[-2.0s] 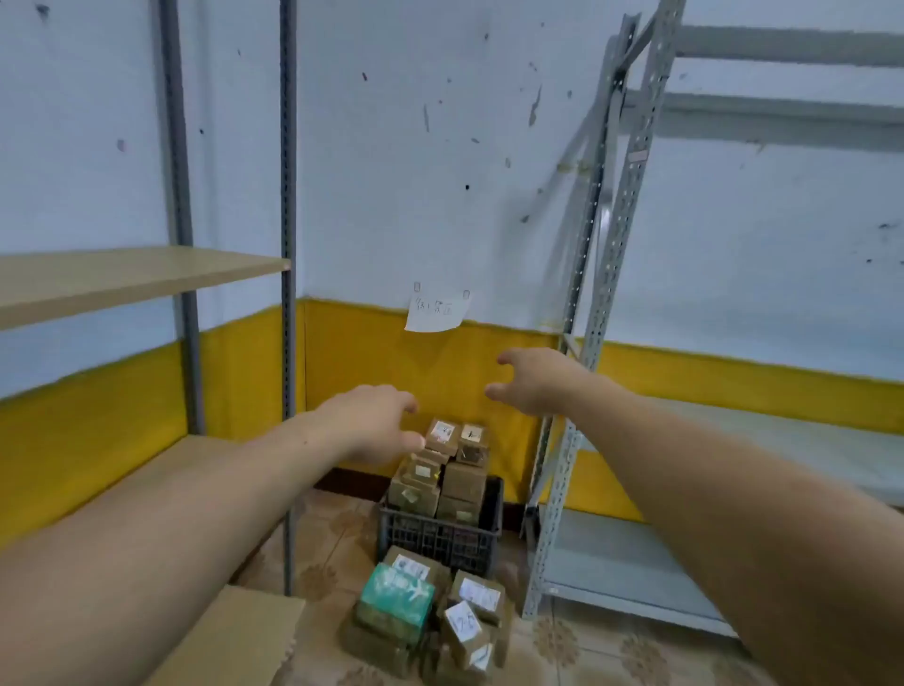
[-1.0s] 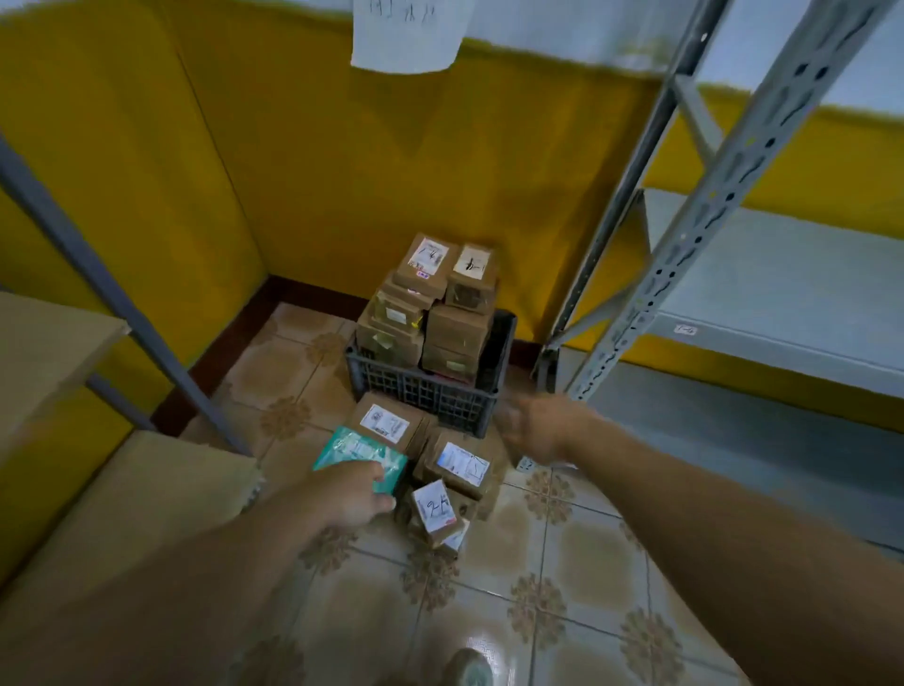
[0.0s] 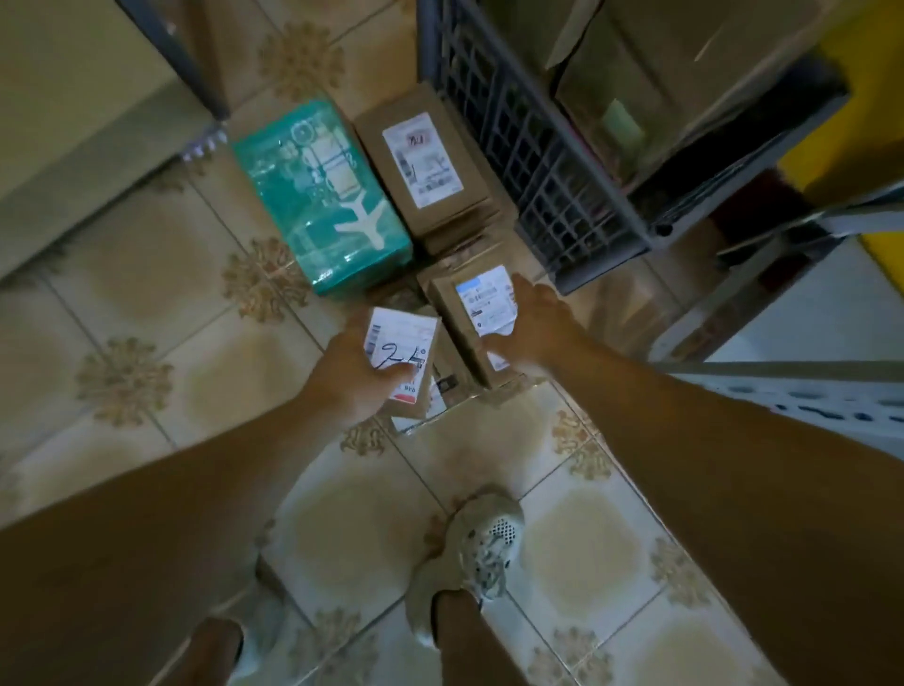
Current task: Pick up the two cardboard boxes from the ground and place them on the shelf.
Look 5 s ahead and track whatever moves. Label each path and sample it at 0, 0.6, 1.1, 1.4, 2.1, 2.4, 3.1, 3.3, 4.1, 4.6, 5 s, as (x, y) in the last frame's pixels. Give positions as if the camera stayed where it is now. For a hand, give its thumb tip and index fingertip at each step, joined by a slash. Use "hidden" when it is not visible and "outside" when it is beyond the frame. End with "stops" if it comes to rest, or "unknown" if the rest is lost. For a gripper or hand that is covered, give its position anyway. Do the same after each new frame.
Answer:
small cardboard box with red-marked label: (401, 358) (396, 360) (402, 362) (385, 367) hidden hidden hidden hidden hidden hidden hidden
cardboard box with blue-marked label: (484, 311) (477, 322) (498, 327) (505, 329) hidden hidden hidden hidden hidden hidden hidden
left hand: (417, 372)/(390, 327) (426, 377)/(369, 331) (419, 375)/(387, 342) (395, 394)/(359, 349) unknown
right hand: (477, 335)/(514, 270) (481, 352)/(536, 302) (505, 347)/(543, 319) (528, 355)/(557, 310) unknown

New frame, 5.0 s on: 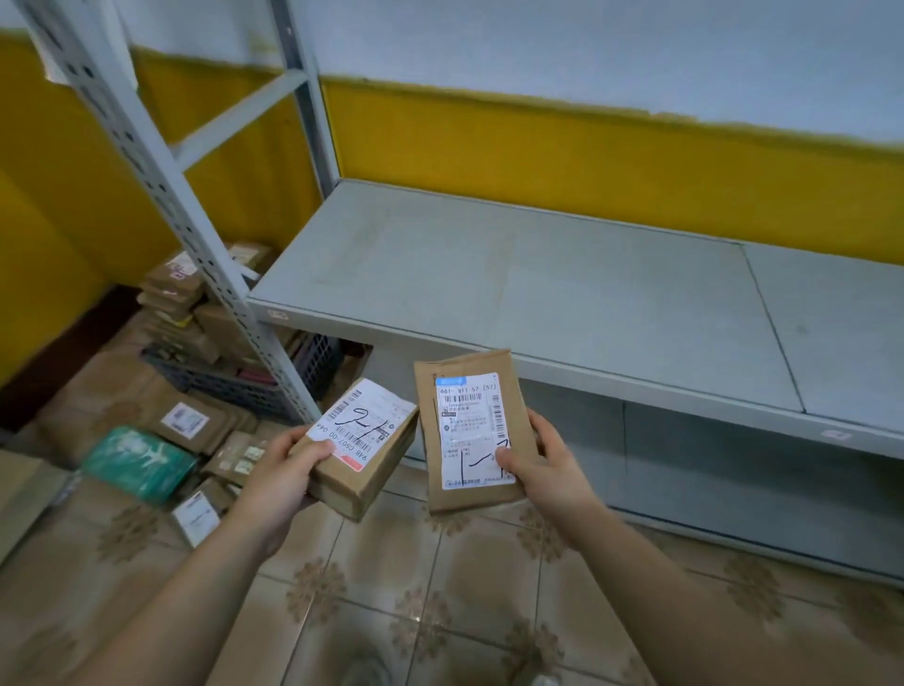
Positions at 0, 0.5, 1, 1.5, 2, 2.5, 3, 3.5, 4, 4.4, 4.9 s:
small cardboard box with red-marked label: (360, 444) (400, 462) (453, 450) (474, 430) (481, 426) (534, 430) (571, 428) (589, 403) stops
cardboard box with blue-marked label: (473, 430) (502, 463) (525, 454) (528, 445) (529, 447) (621, 459) (641, 448) (650, 440) (657, 439) (661, 442) (666, 434)
left hand: (328, 442)/(326, 429) (384, 449)/(379, 442) (445, 444)/(439, 439) (469, 429)/(463, 427) (491, 448)/(476, 422) (531, 442)/(547, 426) (590, 458)/(583, 427) (593, 415)/(604, 400) (594, 455)/(587, 430) stops
right hand: (497, 453)/(517, 410) (517, 474)/(534, 448) (534, 465)/(541, 449) (540, 445)/(553, 436) (514, 454)/(525, 431) (603, 459)/(621, 447) (618, 448)/(639, 435) (627, 438)/(647, 426) (626, 433)/(652, 426) (641, 440)/(660, 434) (640, 435)/(653, 425)

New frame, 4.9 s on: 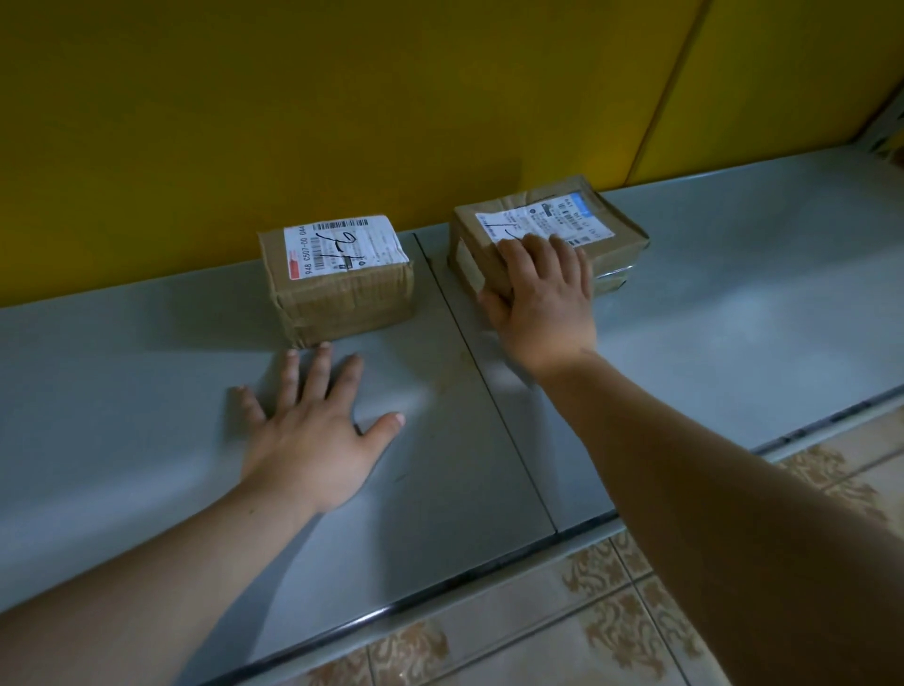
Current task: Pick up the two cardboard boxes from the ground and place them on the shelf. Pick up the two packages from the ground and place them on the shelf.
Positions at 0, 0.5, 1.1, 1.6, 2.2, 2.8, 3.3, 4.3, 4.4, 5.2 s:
cardboard box with blue-marked label: (547, 240) (546, 225) (542, 230) (529, 223) (539, 216) (539, 216) (539, 216) hidden hidden hidden
left hand: (398, 402)/(356, 342) (397, 403)/(355, 344) (397, 404)/(355, 343) (400, 404)/(356, 343) (366, 461)/(343, 378) unknown
right hand: (488, 290)/(505, 249) (491, 277)/(505, 232) (353, 296)/(345, 236) (480, 262)/(501, 214) (507, 373)/(560, 307) unknown

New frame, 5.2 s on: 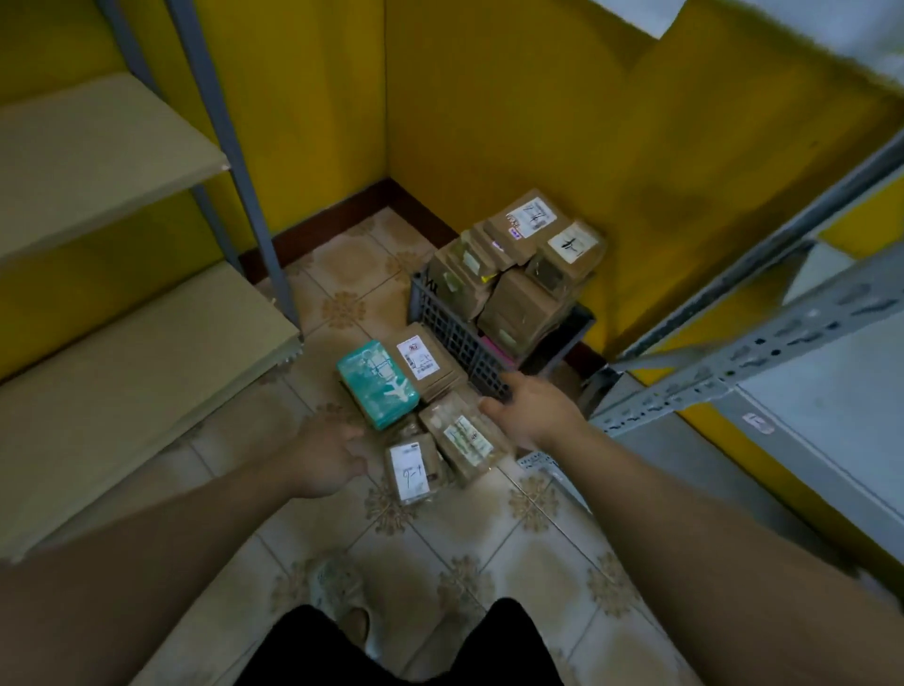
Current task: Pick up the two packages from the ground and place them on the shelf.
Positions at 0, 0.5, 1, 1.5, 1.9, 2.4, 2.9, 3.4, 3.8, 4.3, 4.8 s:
taped cardboard package marked 9-1: (415, 470) (415, 470) (415, 472) (447, 436) (467, 433) (467, 433) (466, 435) (457, 431) (451, 427) (455, 384) (627, 410)
long taped cardboard package marked 1-6: hidden (408, 424) (408, 424) (408, 424) (408, 424) (424, 445) (420, 446) (406, 452) (398, 445) (365, 378) (457, 383)
left hand: (369, 461)/(360, 433) (385, 452)/(368, 445) (407, 471)/(391, 465) (430, 444)/(422, 435) (417, 465)/(391, 456) (414, 465)/(396, 465) (417, 461)/(396, 472) (399, 472)/(385, 473) (390, 467)/(377, 464) (353, 392)/(345, 379) (427, 352)/(423, 263)
right hand: (477, 394)/(503, 375) (434, 406)/(444, 402) (417, 454)/(421, 449) (454, 426)/(454, 414) (477, 418)/(480, 399) (462, 426)/(480, 399) (462, 426)/(477, 401) (454, 421)/(476, 397) (457, 413)/(475, 387) (466, 369)/(507, 336) (647, 444)/(761, 393)

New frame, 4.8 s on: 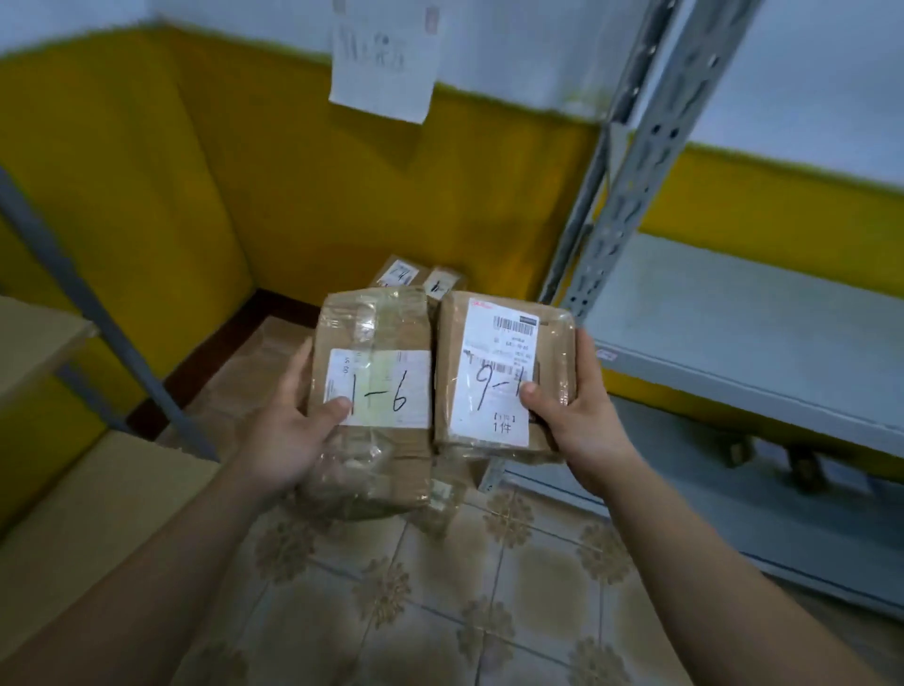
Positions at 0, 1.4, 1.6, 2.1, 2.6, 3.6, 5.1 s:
taped cardboard package marked 9-1: (504, 375) outside outside (788, 532) (768, 523) (781, 512) (781, 517)
long taped cardboard package marked 1-6: (373, 399) outside outside (753, 529) (714, 508) (723, 510) (720, 504)
left hand: (345, 393)/(316, 331) (898, 535)/(874, 481) (867, 536)/(851, 493) (725, 519)/(722, 497) (700, 497)/(695, 478) (728, 518)/(712, 485) (721, 519)/(708, 481)
right hand: (518, 387)/(572, 326) outside outside (827, 545)/(849, 528) (797, 533)/(817, 508) (773, 529)/(787, 505) (777, 539)/(790, 520)

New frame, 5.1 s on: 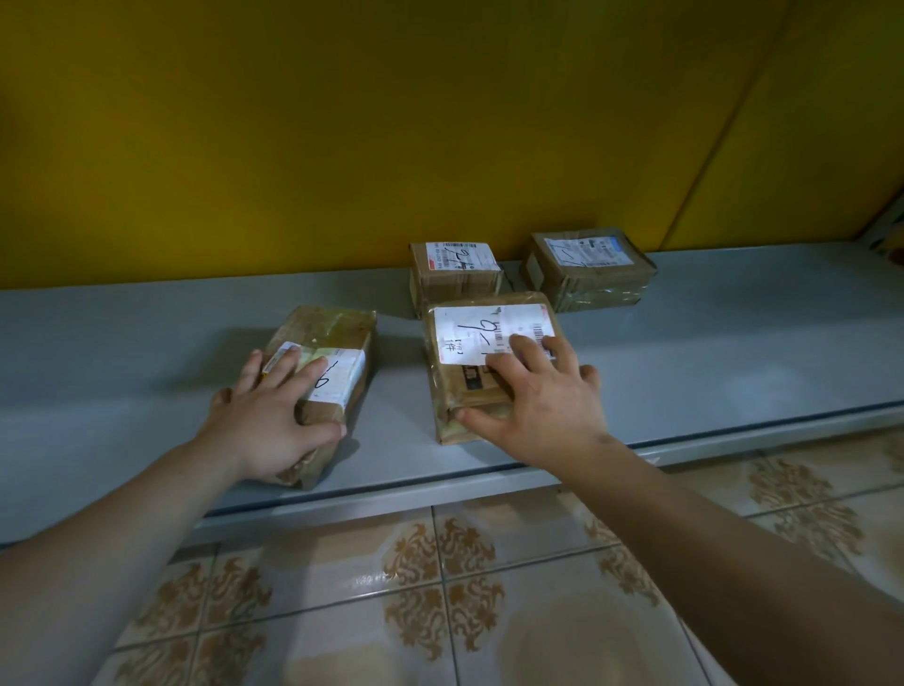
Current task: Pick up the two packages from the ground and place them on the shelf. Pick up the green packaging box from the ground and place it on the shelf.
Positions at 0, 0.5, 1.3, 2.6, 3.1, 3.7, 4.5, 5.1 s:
long taped cardboard package marked 1-6: (314, 388) (305, 375) (276, 299) (265, 297) (265, 297) hidden hidden hidden
left hand: (343, 425)/(324, 354) (316, 417)/(319, 344) (269, 328)/(280, 283) (121, 424)/(108, 363) unknown
right hand: (460, 408)/(488, 354) (367, 455)/(385, 377) (318, 475)/(341, 404) (271, 461)/(300, 400) unknown

